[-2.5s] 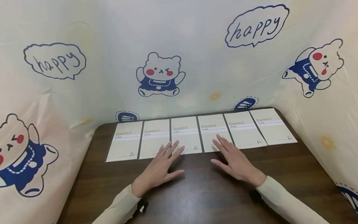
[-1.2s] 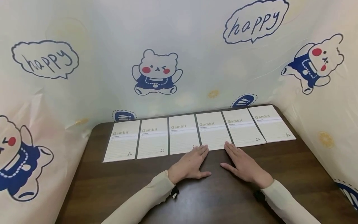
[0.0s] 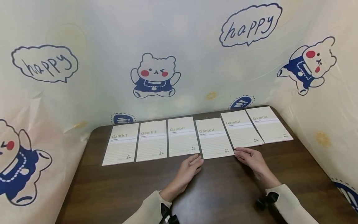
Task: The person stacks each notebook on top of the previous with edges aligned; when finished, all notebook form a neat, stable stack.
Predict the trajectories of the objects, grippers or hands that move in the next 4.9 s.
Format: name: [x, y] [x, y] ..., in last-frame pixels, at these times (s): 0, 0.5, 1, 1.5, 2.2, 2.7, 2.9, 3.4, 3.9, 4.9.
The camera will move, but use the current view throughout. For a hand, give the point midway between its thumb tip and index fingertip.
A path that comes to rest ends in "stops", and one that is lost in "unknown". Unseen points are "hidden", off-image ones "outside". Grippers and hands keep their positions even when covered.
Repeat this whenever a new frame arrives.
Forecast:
cream Gambit notebook: [214, 138] [215, 139] [215, 138] [213, 137] [193, 134] [184, 136] stops
left hand: [195, 157] [191, 155] [197, 155] [194, 154] [173, 152] [164, 153] [163, 153] [163, 154] [163, 153] [163, 151]
right hand: [231, 150] [230, 151] [230, 152] [227, 150] [205, 149] [196, 149] stops

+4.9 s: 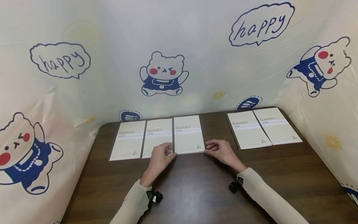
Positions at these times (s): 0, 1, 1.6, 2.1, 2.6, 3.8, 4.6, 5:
cream Gambit notebook: [248, 129] [248, 129] [248, 129] [247, 129] [244, 132] [242, 134] stops
left hand: [169, 149] [219, 158] [243, 159] [243, 160] unknown
right hand: [201, 148] [247, 143] [252, 147] [251, 149] [248, 152] [257, 145] [256, 149] [254, 151]

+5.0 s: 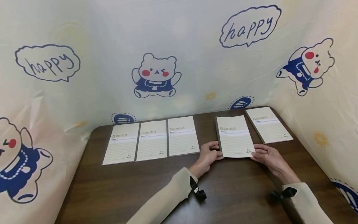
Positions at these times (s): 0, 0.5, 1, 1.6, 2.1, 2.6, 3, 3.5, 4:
cream Gambit notebook: [235, 136] [228, 134] [209, 133] [190, 133] [184, 134] stops
left hand: [216, 148] [206, 147] [188, 146] [170, 146] [163, 147] stops
right hand: [246, 150] [241, 147] [221, 147] [201, 145] [194, 145] stops

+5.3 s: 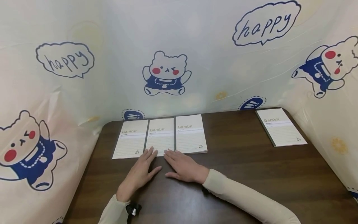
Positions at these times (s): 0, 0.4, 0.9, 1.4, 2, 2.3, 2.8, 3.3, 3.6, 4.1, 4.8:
cream Gambit notebook: [160, 136] [160, 137] [159, 140] [159, 144] [159, 144] [158, 145] [158, 144] [158, 144] [157, 145] [156, 146] [163, 137]
left hand: [153, 160] [154, 160] [153, 164] [153, 167] [137, 157] [135, 157] [132, 157] [134, 157] [135, 158] [133, 161] [141, 156]
right hand: [159, 165] [158, 167] [158, 172] [159, 175] [170, 165] [171, 163] [173, 161] [169, 160] [168, 160] [167, 160] [175, 154]

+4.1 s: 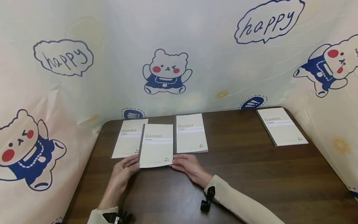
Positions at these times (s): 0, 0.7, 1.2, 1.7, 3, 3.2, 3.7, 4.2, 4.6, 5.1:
cream Gambit notebook: [156, 146] [164, 137] [178, 131] [186, 129] [191, 132] stops
left hand: [133, 161] [142, 156] [156, 148] [165, 145] [171, 146] [170, 146] [171, 147] [165, 145] [144, 144] [119, 149]
right hand: [168, 160] [176, 154] [190, 147] [197, 142] [202, 146] [202, 146] [201, 146] [196, 141] [183, 141] [155, 152]

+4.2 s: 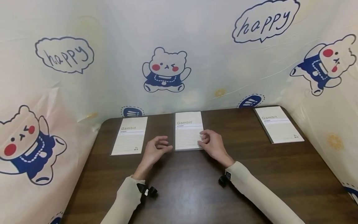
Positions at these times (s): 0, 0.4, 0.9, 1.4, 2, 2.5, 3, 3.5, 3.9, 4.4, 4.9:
cream Gambit notebook: [129, 136] [129, 136] [129, 136] [129, 136] [131, 135] [133, 137] [134, 137] [135, 139] [134, 142] [137, 141] [148, 134]
left hand: [164, 143] [143, 142] [119, 146] [119, 148] [119, 149] [120, 149] [111, 147] [109, 150] [112, 154] [116, 155] [127, 147]
right hand: [195, 139] [182, 139] [154, 149] [135, 159] [133, 159] [137, 159] [139, 148] [144, 148] [143, 149] [145, 149] [159, 143]

